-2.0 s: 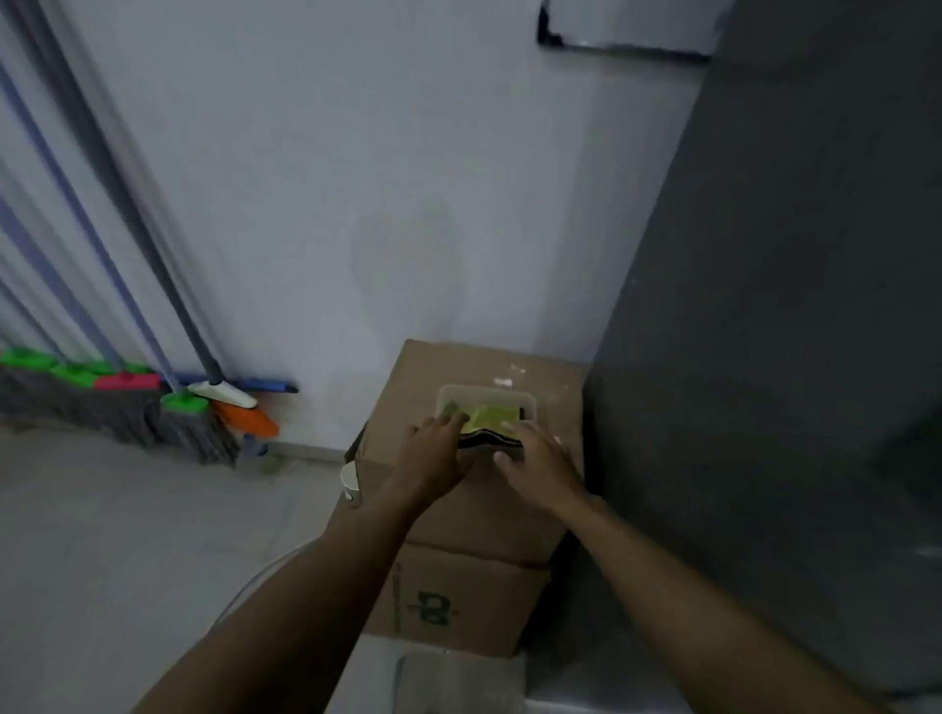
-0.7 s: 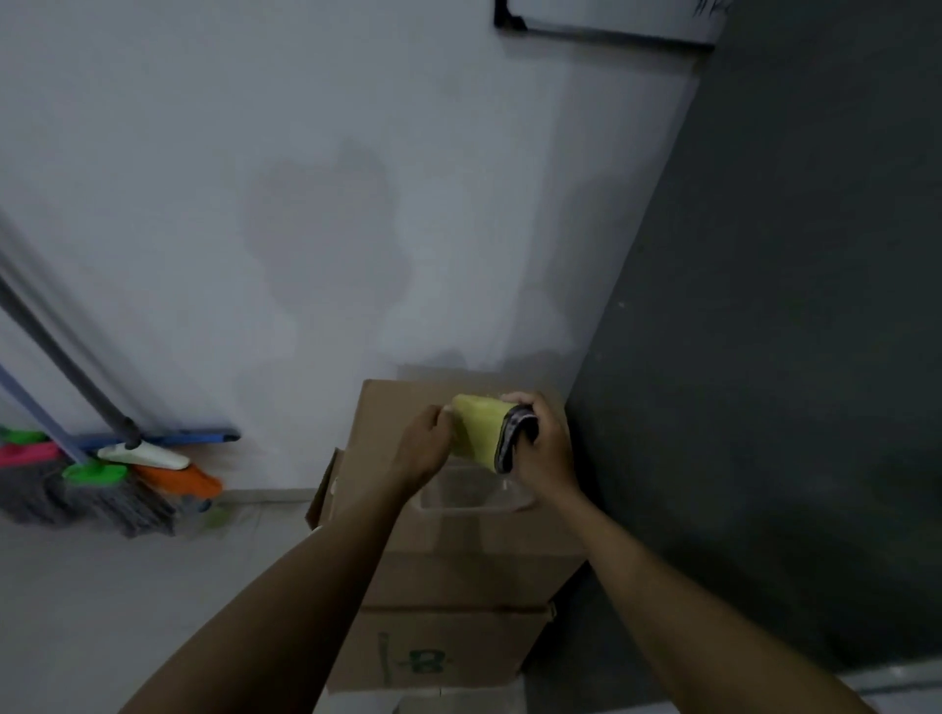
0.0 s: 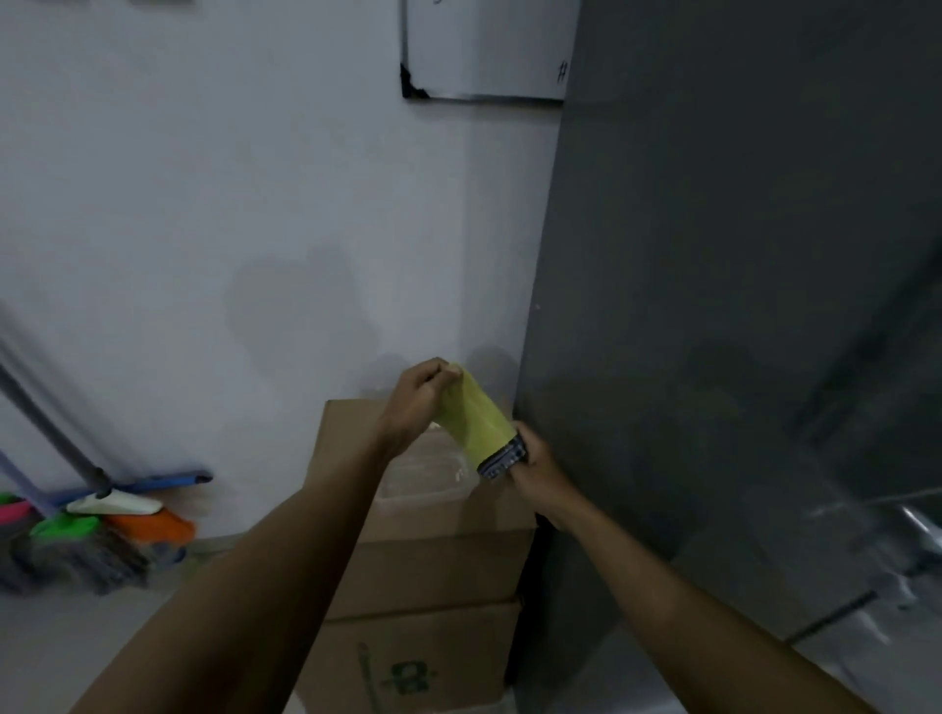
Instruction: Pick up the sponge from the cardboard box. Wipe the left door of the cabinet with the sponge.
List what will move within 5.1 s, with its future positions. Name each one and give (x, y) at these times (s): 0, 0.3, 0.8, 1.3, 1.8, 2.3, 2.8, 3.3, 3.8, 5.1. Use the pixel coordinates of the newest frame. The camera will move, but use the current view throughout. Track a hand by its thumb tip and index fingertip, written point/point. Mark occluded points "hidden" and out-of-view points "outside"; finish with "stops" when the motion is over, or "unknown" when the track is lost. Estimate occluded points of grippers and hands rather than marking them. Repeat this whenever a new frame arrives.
yellow-green sponge cloth with dark edge: (478, 423) (502, 479) (754, 650) (844, 637) (756, 535) (738, 548) (786, 480) (857, 432) (912, 326) outside
left hand: (458, 372)/(455, 393) (517, 420)/(497, 437) (812, 587)/(789, 595) (877, 568)/(851, 583) (762, 562)/(703, 467) (769, 537)/(699, 446) (791, 508)/(728, 418) (842, 472)/(765, 368) (940, 406)/(839, 271) outside
right hand: (501, 453)/(494, 422) (526, 504)/(532, 452) (749, 634)/(797, 559) (810, 650)/(857, 579) (703, 569)/(791, 525) (670, 565)/(742, 535) (698, 511)/(805, 475) (751, 471)/(853, 403) (802, 377)/(931, 281) outside

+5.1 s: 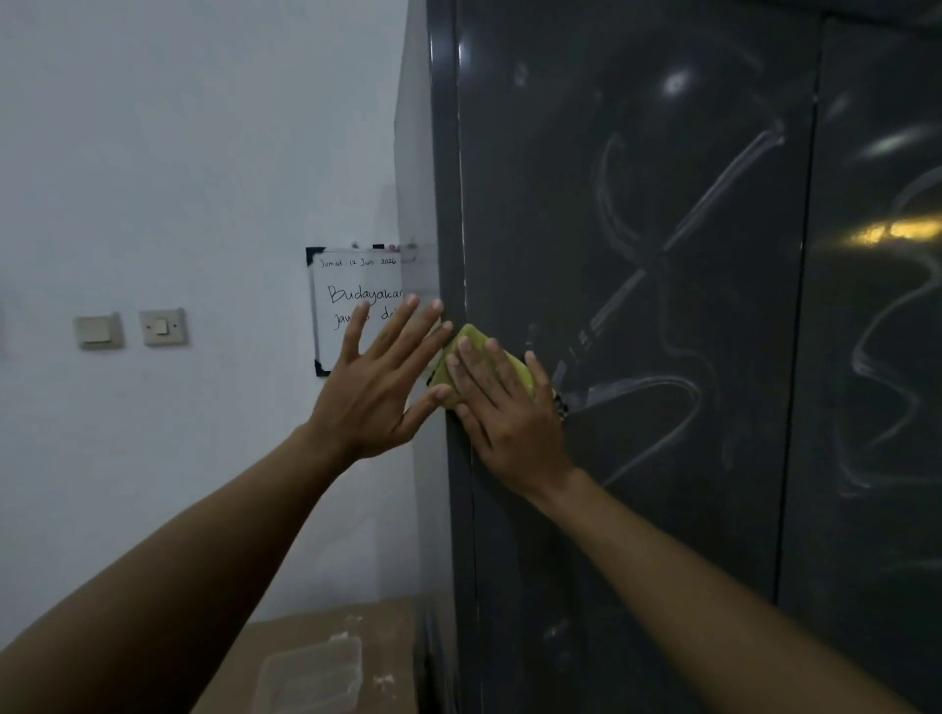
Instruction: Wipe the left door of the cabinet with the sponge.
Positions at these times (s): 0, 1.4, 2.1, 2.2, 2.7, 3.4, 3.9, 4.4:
yellow-green sponge cloth with dark edge: (486, 369) (470, 220) (459, 91) (453, 75) outside outside (523, 26) (520, 100)
left hand: (449, 382)/(444, 321) (465, 371)/(474, 336) (460, 297)/(467, 264) (462, 284)/(466, 251) (471, 219)/(465, 188) (469, 167)/(470, 119) (461, 174)/(456, 122) (463, 206)/(451, 155)
right hand: (462, 397)/(458, 350) (454, 249)/(435, 205) (441, 121)/(427, 64) (437, 105)/(421, 51) (448, 12)/outside outside (511, 63)/(491, 8) (514, 133)/(491, 82)

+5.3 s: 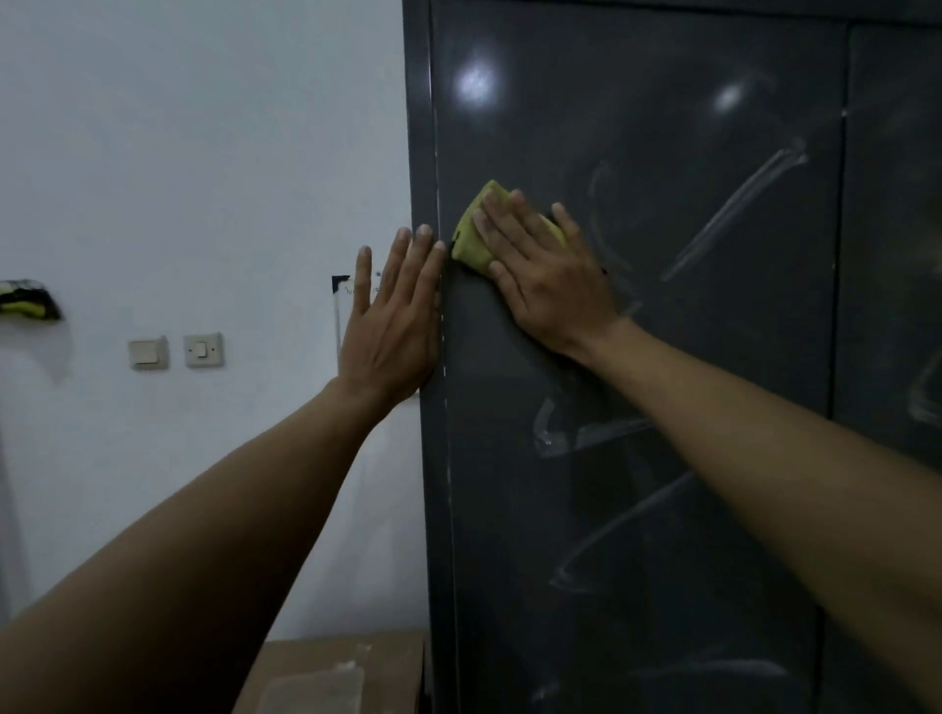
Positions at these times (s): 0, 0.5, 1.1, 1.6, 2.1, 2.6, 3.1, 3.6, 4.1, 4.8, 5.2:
yellow-green sponge cloth with dark edge: (506, 233) (499, 324) (498, 438) (488, 523) (488, 545) (499, 587) (499, 663) outside (537, 707) (610, 638) (604, 626)
left hand: (433, 294)/(434, 242) (442, 352)/(448, 300) (465, 380)/(475, 330) (495, 402)/(510, 355) (500, 438)/(513, 389) (504, 485)/(512, 433) (508, 554)/(514, 497) (515, 575)/(519, 518) (528, 588)/(530, 530) (527, 588)/(533, 529) (533, 569)/(538, 512)
right hand: (498, 259)/(484, 210) (492, 355)/(476, 308) (492, 459)/(465, 424) (478, 541)/(447, 511) (485, 563)/(461, 531) (489, 605)/(472, 570) (508, 682)/(467, 666) outside outside/(517, 682) (588, 660)/(610, 611) (586, 651)/(603, 602)

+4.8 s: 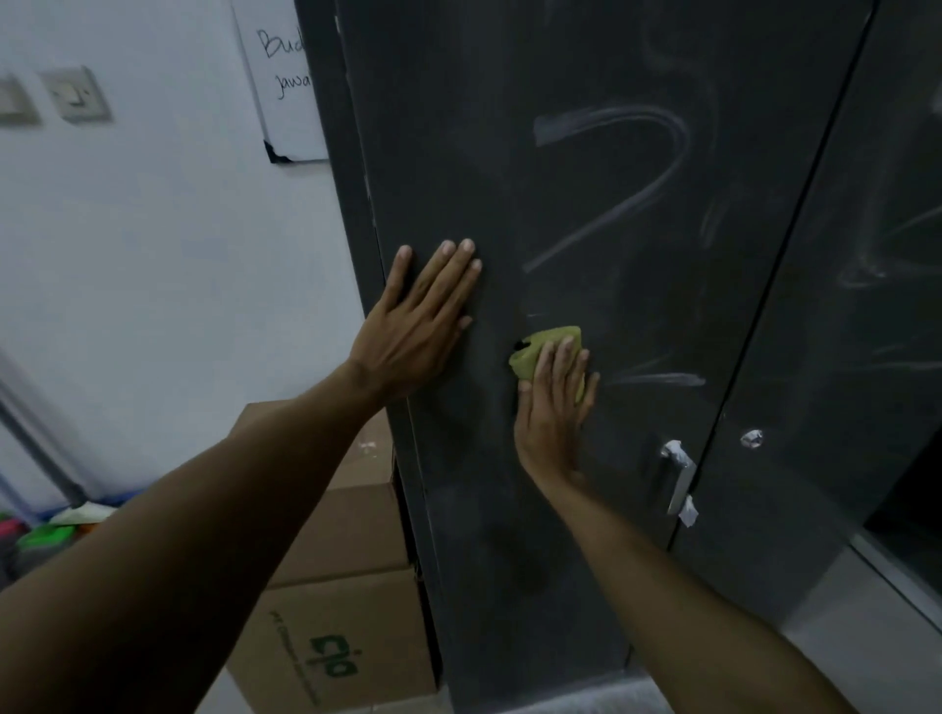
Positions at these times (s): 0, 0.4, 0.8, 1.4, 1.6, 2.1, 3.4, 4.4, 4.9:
yellow-green sponge cloth with dark edge: (549, 361) (545, 352) (562, 301) (525, 276) (543, 263) (551, 202) (523, 119) outside outside
left hand: (467, 315)/(472, 257) (472, 296)/(477, 237) (472, 281)/(477, 220) (465, 269)/(471, 210) (454, 261)/(453, 196) (460, 239)/(455, 168) (458, 157)/(450, 81) (466, 26)/outside outside
right hand: (527, 379)/(552, 340) (526, 373)/(546, 333) (539, 320)/(568, 279) (513, 300)/(521, 255) (519, 283)/(542, 239) (539, 229)/(554, 183) (510, 162)/(507, 99) outside outside

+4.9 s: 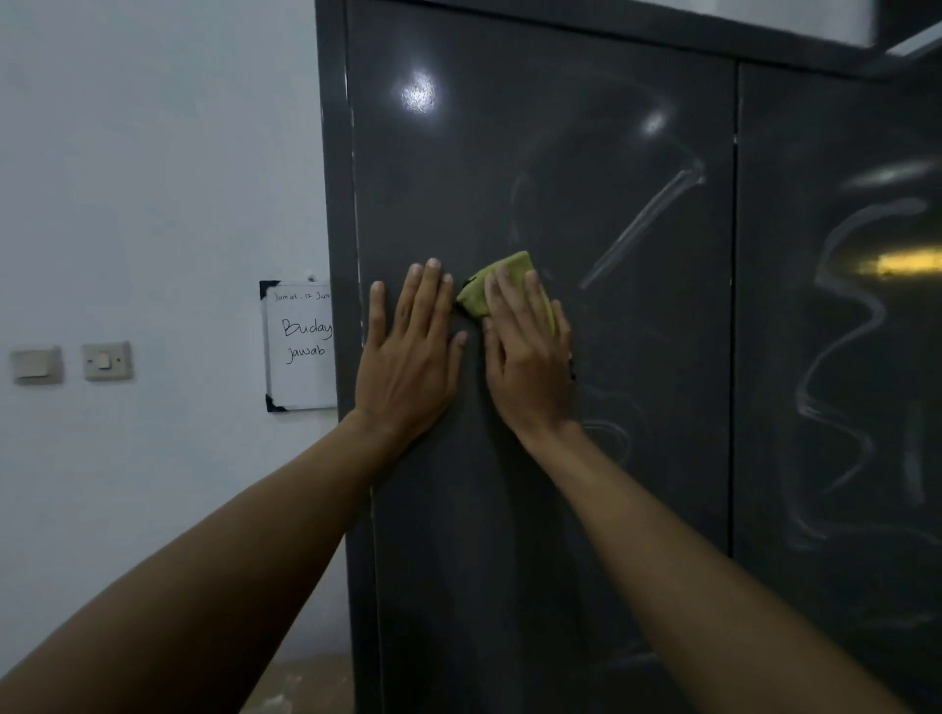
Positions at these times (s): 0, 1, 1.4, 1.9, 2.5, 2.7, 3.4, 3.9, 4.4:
yellow-green sponge cloth with dark edge: (505, 290) (506, 178) (509, 152) (533, 113) (513, 91) (539, 56) (565, 65) (588, 68) (608, 81)
left hand: (458, 329)/(440, 272) (458, 244)/(435, 184) (458, 218)/(440, 160) (475, 181)/(454, 121) (490, 163)/(474, 108) (495, 157)/(474, 104) (534, 155)/(518, 102) (545, 147)/(526, 95) (569, 180)/(561, 128)
right hand: (493, 319)/(495, 275) (498, 209)/(492, 157) (500, 178)/(495, 130) (522, 137)/(521, 90) (500, 118)/(489, 68) (529, 74)/(527, 22) (552, 90)/(552, 29) (581, 87)/(591, 29) (601, 99)/(609, 43)

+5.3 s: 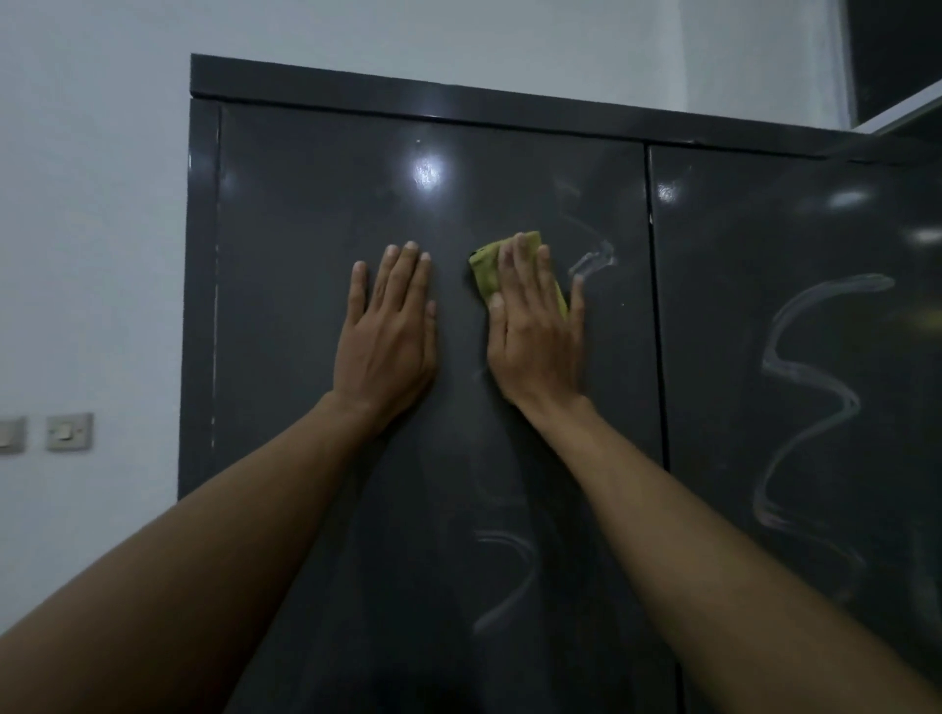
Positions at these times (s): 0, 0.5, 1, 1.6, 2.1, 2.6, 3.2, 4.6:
yellow-green sponge cloth with dark edge: (515, 271) (499, 314) (491, 378) (519, 398) (487, 485) (486, 528) (499, 512) outside
left hand: (426, 303)/(417, 254) (425, 352)/(422, 298) (428, 381)/(429, 324) (430, 413)/(427, 356) (427, 443)/(431, 384) (424, 479)/(423, 419) (401, 521)/(403, 462) (362, 636)/(369, 574)
right hand: (501, 296)/(511, 242) (483, 348)/(489, 294) (487, 410)/(474, 361) (507, 429)/(514, 374) (484, 517)/(461, 471) (484, 556)/(467, 509) (479, 539)/(490, 485) outside

